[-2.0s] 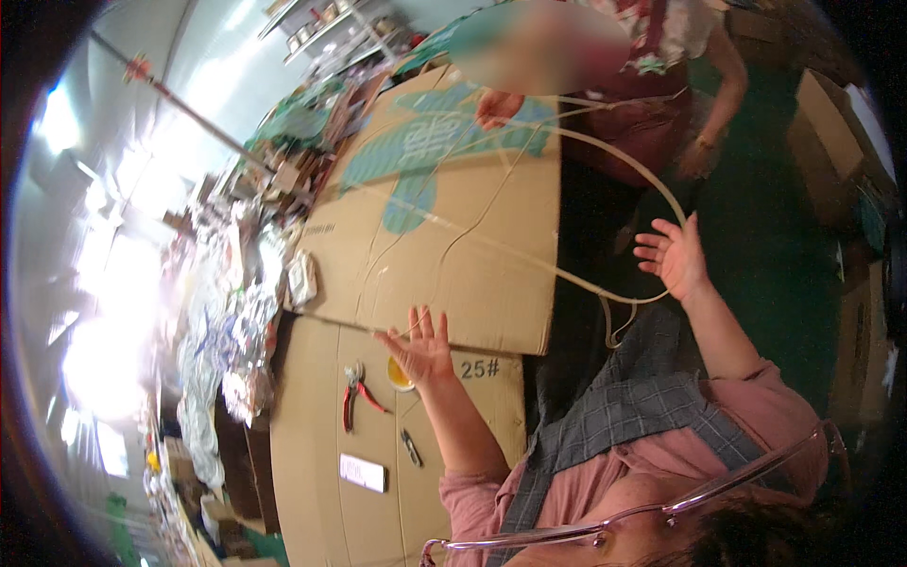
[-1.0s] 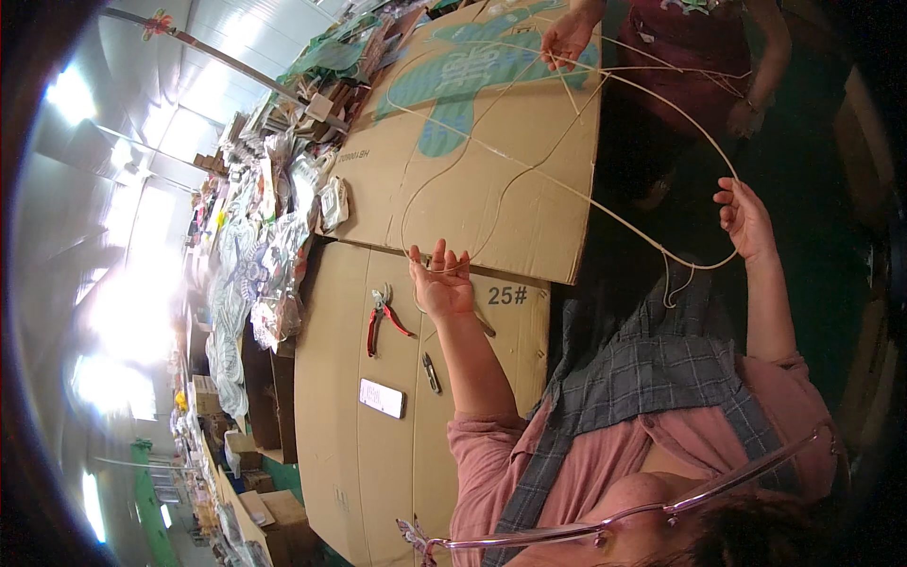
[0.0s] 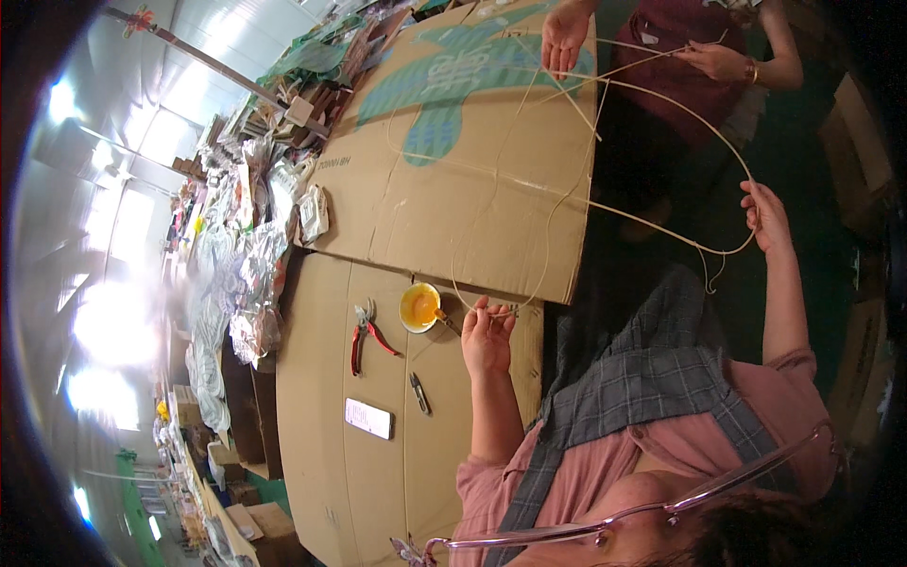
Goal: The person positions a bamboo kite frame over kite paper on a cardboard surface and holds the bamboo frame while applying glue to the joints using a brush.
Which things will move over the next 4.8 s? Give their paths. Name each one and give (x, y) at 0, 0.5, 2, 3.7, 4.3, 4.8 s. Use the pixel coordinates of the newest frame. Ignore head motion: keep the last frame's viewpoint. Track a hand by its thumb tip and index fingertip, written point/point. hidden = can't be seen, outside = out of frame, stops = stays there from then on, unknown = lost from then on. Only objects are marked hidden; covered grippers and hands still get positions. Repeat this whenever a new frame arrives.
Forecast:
bamboo kite frame: (556, 163) (555, 167) (552, 181) stops
small glue brush: (451, 325) (451, 325) (417, 333) (404, 315) (414, 314) (403, 304)
left hand: (480, 310)/(484, 300) (493, 322)/(489, 313) (433, 325)/(446, 329) stops
right hand: (752, 183)/(746, 185) (742, 171)/(739, 175) (473, 343)/(466, 340) (434, 311)/(438, 306) (448, 304)/(443, 307) (432, 298)/(431, 301)

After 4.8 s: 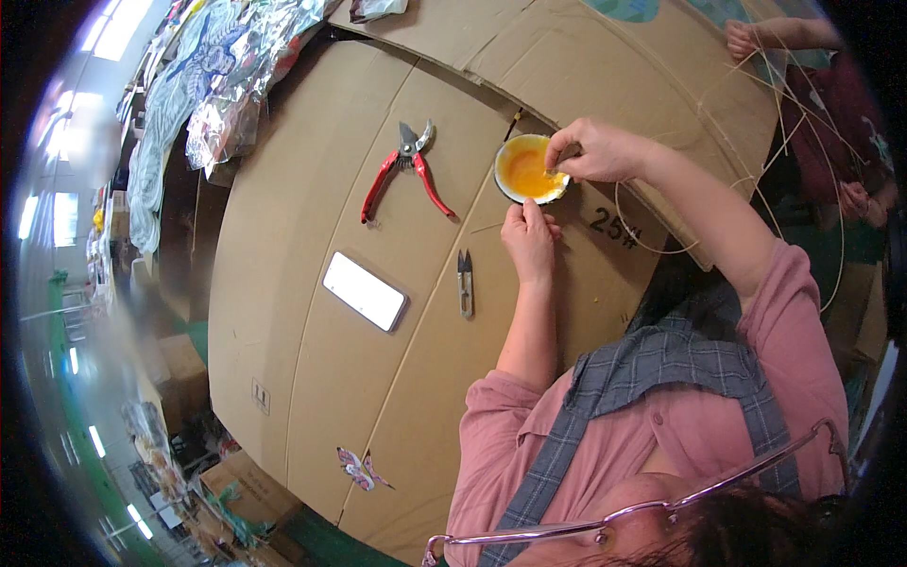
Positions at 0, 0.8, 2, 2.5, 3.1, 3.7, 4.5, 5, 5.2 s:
bamboo kite frame: (740, 142) (740, 142) (740, 142) (740, 142) (747, 138) (754, 136) stops
small glue brush: (563, 159) (571, 143) (606, 67) hidden (801, 83) (788, 75) (787, 76) (779, 77) (776, 80)
left hand: (528, 195)/(543, 211) (529, 195)/(542, 214) (526, 194)/(542, 211) (584, 228)/(586, 228) (620, 243)/(620, 240) (628, 246)/(625, 251) (631, 252)/(629, 254) stops
right hand: (565, 166)/(556, 168) (572, 120)/(572, 133) (646, 99)/(632, 71) unknown

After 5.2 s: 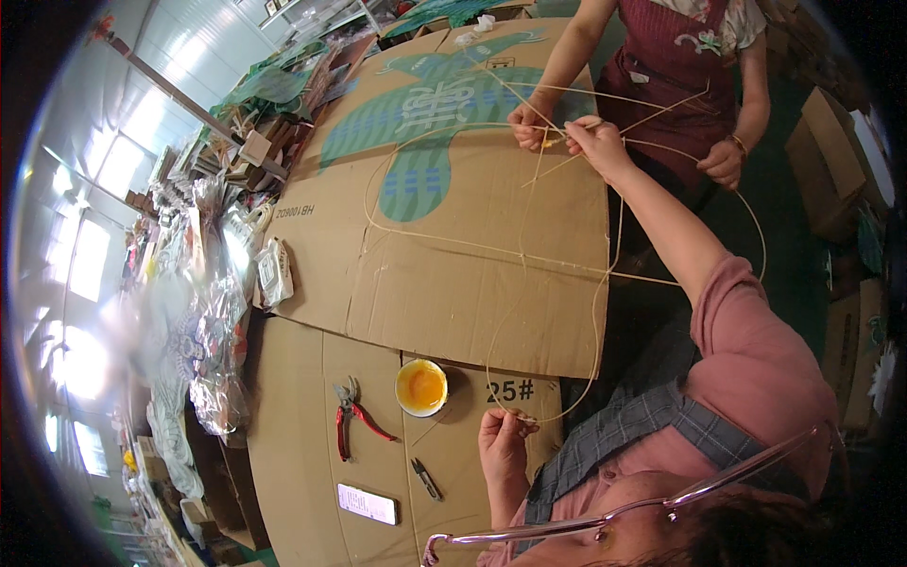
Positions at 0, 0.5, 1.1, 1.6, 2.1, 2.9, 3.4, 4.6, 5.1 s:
small glue brush: (572, 133) (575, 134) (567, 143) (569, 161) (567, 162) (567, 177) (568, 187) (565, 232) (569, 239)
right hand: (570, 125)/(572, 130) (569, 128)/(569, 132) (564, 143)/(562, 140) (565, 164)/(562, 164) (567, 163)/(562, 162) (567, 178)/(561, 180) (569, 191)/(563, 189) (565, 235)/(559, 233) (569, 238)/(563, 238)

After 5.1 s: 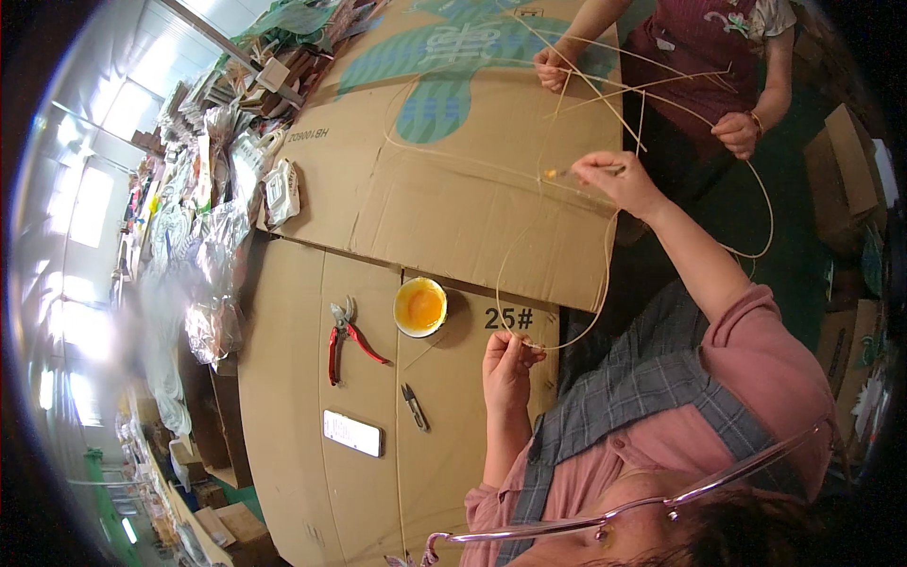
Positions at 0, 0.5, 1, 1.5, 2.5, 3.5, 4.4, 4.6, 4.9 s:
bamboo kite frame: (587, 167) (587, 169) (586, 170) (588, 174) (587, 170) (574, 198) (574, 189) stops
small glue brush: (584, 170) (587, 167) (580, 158) (584, 180) (582, 211) (438, 303) (434, 282) (439, 271) (442, 265)
left hand: (515, 339)/(515, 339) (516, 339)/(516, 339) (516, 339)/(517, 338) (517, 338)/(517, 338) (518, 336)/(519, 337) (534, 321)/(537, 324) stops
right hand: (584, 169)/(578, 169) (584, 167)/(579, 169) (585, 149)/(580, 153) (585, 169)/(580, 175) (584, 226)/(579, 214) (437, 305)/(438, 303) (439, 266)/(438, 269) (446, 259)/(442, 261) (446, 248)/(448, 258)

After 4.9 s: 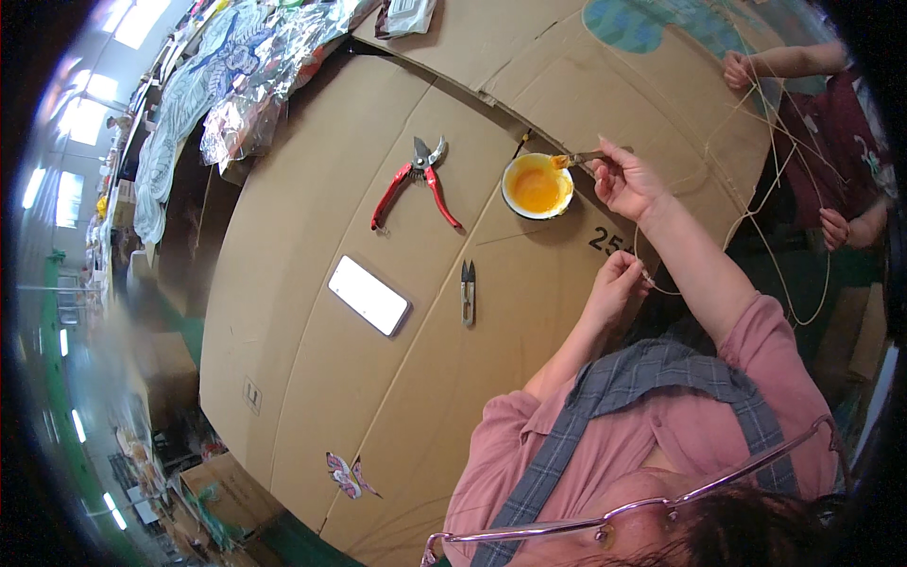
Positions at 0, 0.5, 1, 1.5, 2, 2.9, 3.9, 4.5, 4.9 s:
bamboo kite frame: (737, 170) (737, 163) (758, 167) (762, 168) stops
small glue brush: (591, 156) (664, 154) (753, 170) (754, 167) (747, 190) (732, 202) (714, 231) (702, 236) (702, 232)
left hand: (642, 262)/(641, 267) (633, 264)/(633, 267) (643, 273)/(643, 275) (650, 274)/(649, 276) (649, 275)/(649, 275) (653, 274)/(653, 275) (653, 274)/(654, 275) (656, 274)/(657, 276) (665, 284)/(657, 274)
right hand: (605, 143)/(603, 154) (688, 154)/(679, 154) (766, 173)/(758, 168) (762, 164)/(754, 163) (754, 184)/(745, 185) (736, 203)/(727, 202) (719, 232)/(710, 228) (706, 235)/(698, 230) (710, 235)/(701, 231)

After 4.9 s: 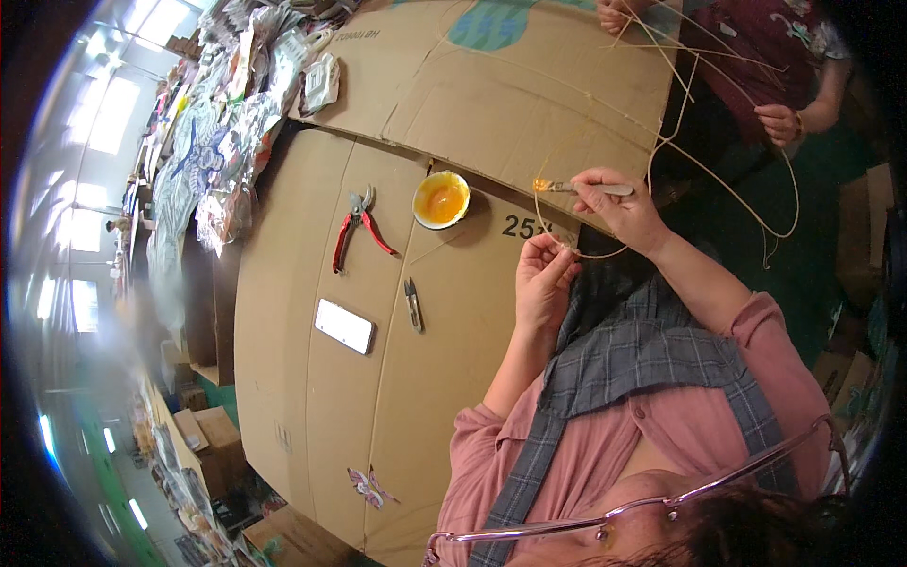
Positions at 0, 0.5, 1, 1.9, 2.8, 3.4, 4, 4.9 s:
small glue brush: (582, 187) (583, 211) (593, 217) (570, 229) (587, 239) (575, 260) (596, 272) (619, 274)
left hand: (563, 248)/(554, 242) (562, 252)/(544, 255) (565, 253)/(544, 256) (530, 240)/(522, 228) (521, 241)/(511, 233) (512, 224)/(504, 217) (512, 224)/(505, 216) (519, 233)/(511, 226)
right hand: (589, 186)/(583, 187) (588, 206)/(583, 206) (597, 213)/(590, 215) (579, 230)/(570, 219) (595, 251)/(586, 242) (597, 291)/(578, 275) (612, 305)/(599, 290) (633, 301)/(621, 288)

